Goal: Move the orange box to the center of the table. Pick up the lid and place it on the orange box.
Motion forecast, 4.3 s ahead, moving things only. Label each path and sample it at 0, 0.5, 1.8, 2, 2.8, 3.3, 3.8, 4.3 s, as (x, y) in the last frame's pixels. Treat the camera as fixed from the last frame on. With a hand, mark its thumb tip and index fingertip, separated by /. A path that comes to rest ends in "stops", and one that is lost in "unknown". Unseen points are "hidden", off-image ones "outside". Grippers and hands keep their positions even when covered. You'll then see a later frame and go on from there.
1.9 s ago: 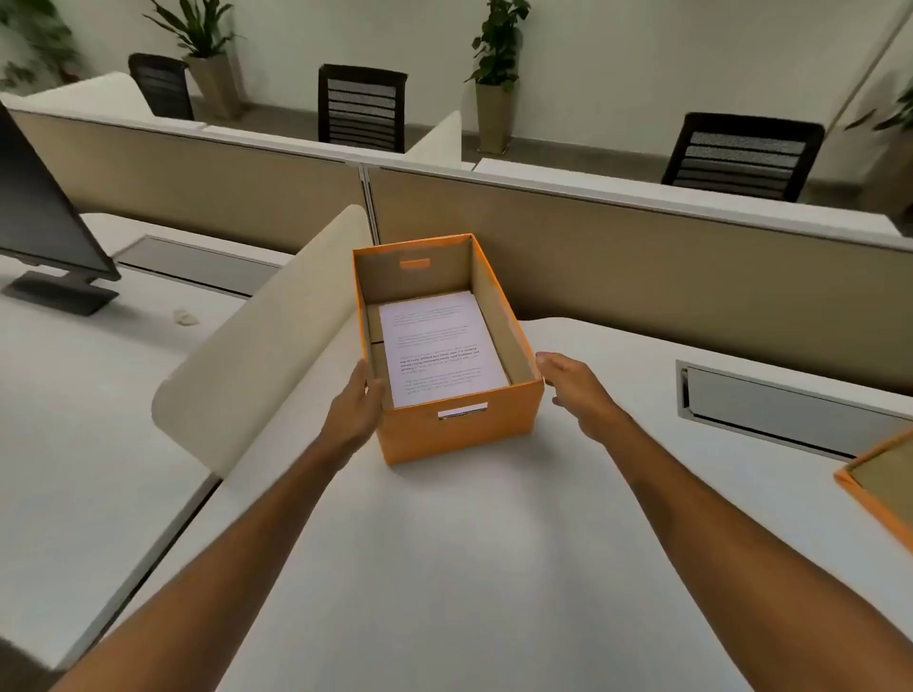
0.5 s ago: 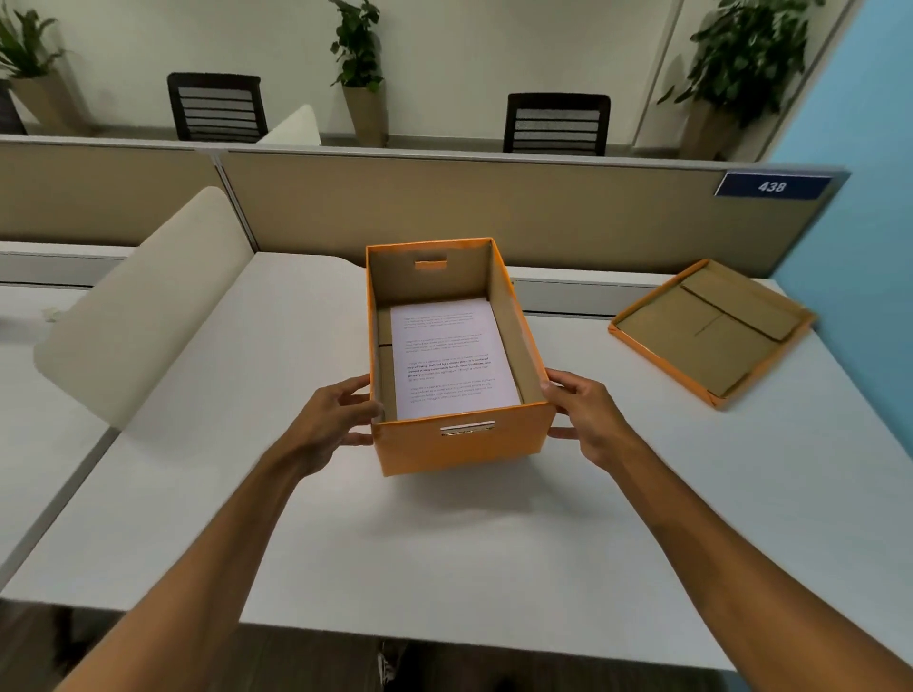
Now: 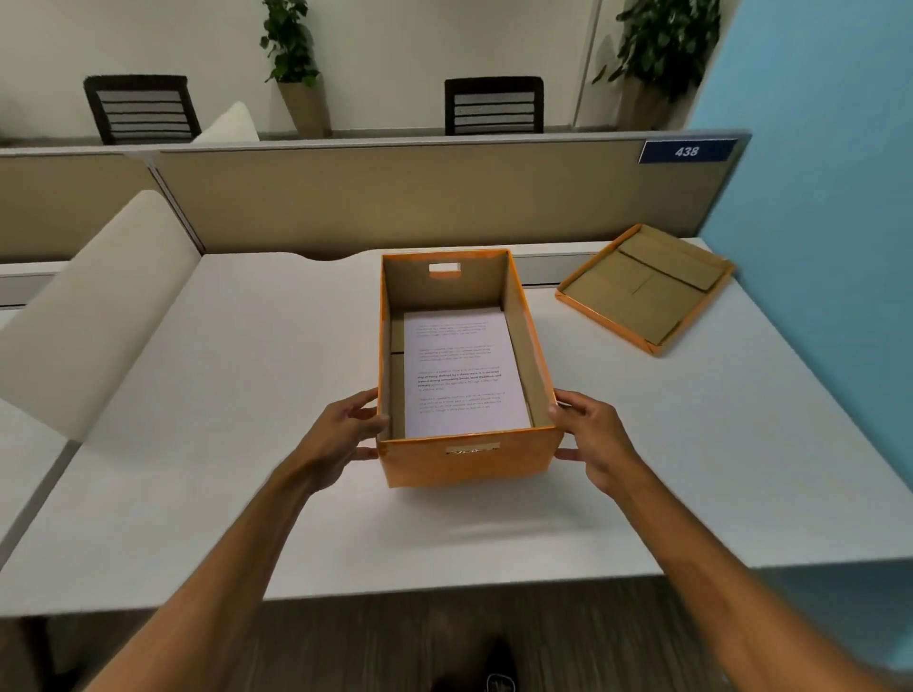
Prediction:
orange cardboard box: (459, 374) (468, 410) (475, 428) stops
orange box lid: (646, 287) (646, 287) (646, 287) (646, 287) (628, 303) (620, 313) (612, 294) (583, 284)
left hand: (389, 415)/(387, 389) (391, 452)/(384, 421) (483, 391)/(472, 356) (534, 354)/(524, 326) (603, 296)/(582, 280) (595, 284)/(575, 281) (584, 256)/(578, 265) (585, 260)/(588, 258)
right hand: (549, 403)/(543, 390) (560, 449)/(555, 432) (611, 407)/(607, 400) (638, 380)/(632, 376) (670, 332)/(674, 333) (672, 336)/(676, 335) (687, 335)/(683, 326) (679, 329)/(675, 319)

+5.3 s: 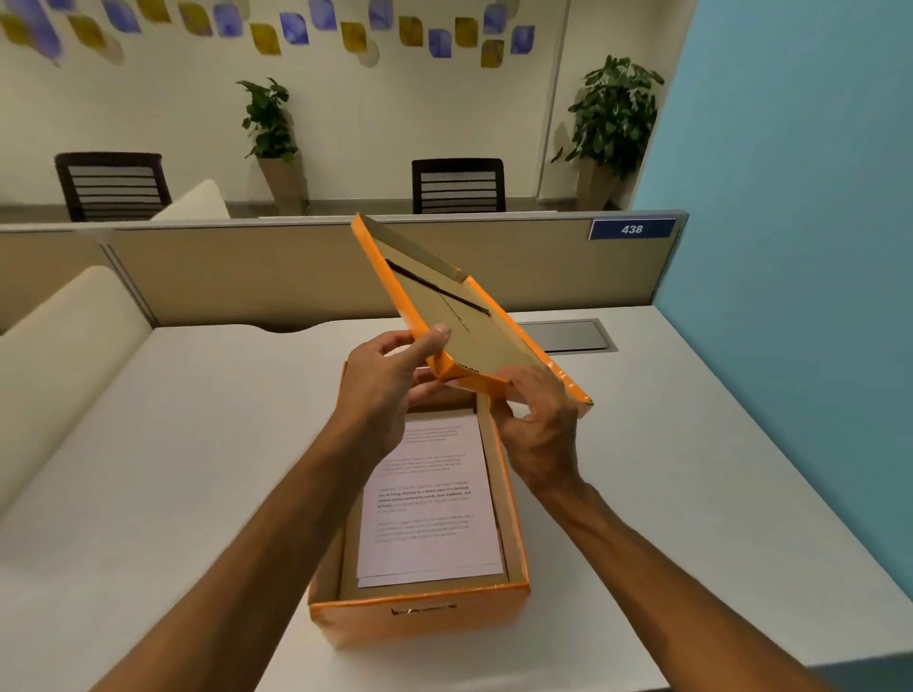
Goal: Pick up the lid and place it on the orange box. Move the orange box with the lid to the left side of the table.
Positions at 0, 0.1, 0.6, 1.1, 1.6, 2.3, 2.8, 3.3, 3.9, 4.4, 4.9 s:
orange box lid: (464, 317) (455, 312) (445, 302) (427, 302) (397, 326) (412, 421) (412, 463) (414, 470) (413, 475) (415, 467) (417, 466)
left hand: (444, 330)/(437, 335) (436, 314)/(437, 323) (439, 396)/(444, 399) (396, 415)/(390, 405) (334, 415)/(329, 401) (326, 479)/(320, 466) (320, 508)/(322, 503) (323, 522)/(322, 515) (333, 513)/(321, 490) (339, 425)/(342, 431) (344, 378)/(339, 394)
right hand: (485, 393)/(496, 377) (483, 385)/(499, 366) (506, 357)/(520, 335) (507, 368)/(532, 338) (525, 373)/(533, 366) (504, 445)/(515, 440) (499, 479)/(506, 477) (500, 488)/(508, 486) (499, 490)/(508, 473) (487, 411)/(487, 413) (475, 365)/(480, 374)

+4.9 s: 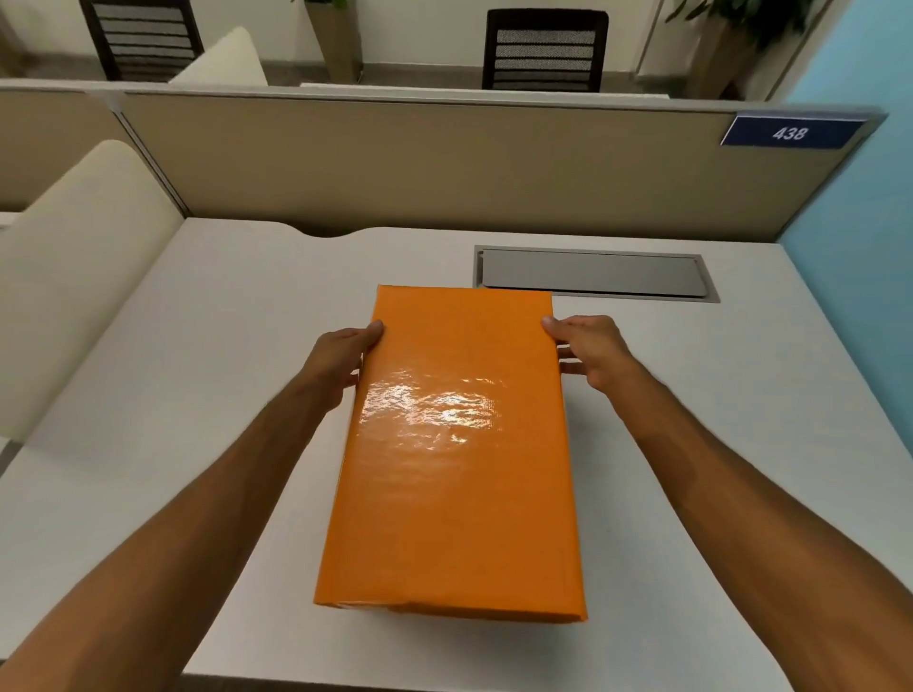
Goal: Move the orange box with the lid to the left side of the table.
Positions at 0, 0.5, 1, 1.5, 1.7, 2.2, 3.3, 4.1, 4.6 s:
orange cardboard box: (449, 618) (449, 618) (449, 618) (449, 618) (449, 618) (453, 624) (246, 462) (134, 352) (127, 342)
orange box lid: (458, 435) (459, 438) (458, 437) (458, 439) (457, 439) (458, 443) (257, 317) (162, 245) (158, 237)
left hand: (380, 319)/(375, 332) (383, 322)/(374, 335) (365, 390)/(361, 368) (363, 436)/(360, 399) (361, 440)/(357, 400) (378, 466)/(357, 413) (179, 344)/(167, 302) (104, 245)/(94, 231) (102, 236)/(84, 223)
right hand: (544, 319)/(547, 328) (542, 323)/(548, 332) (549, 388)/(557, 361) (560, 441)/(565, 404) (559, 442)/(566, 407) (552, 448)/(562, 411) (319, 329)/(363, 291) (205, 251)/(250, 233) (197, 238)/(242, 222)

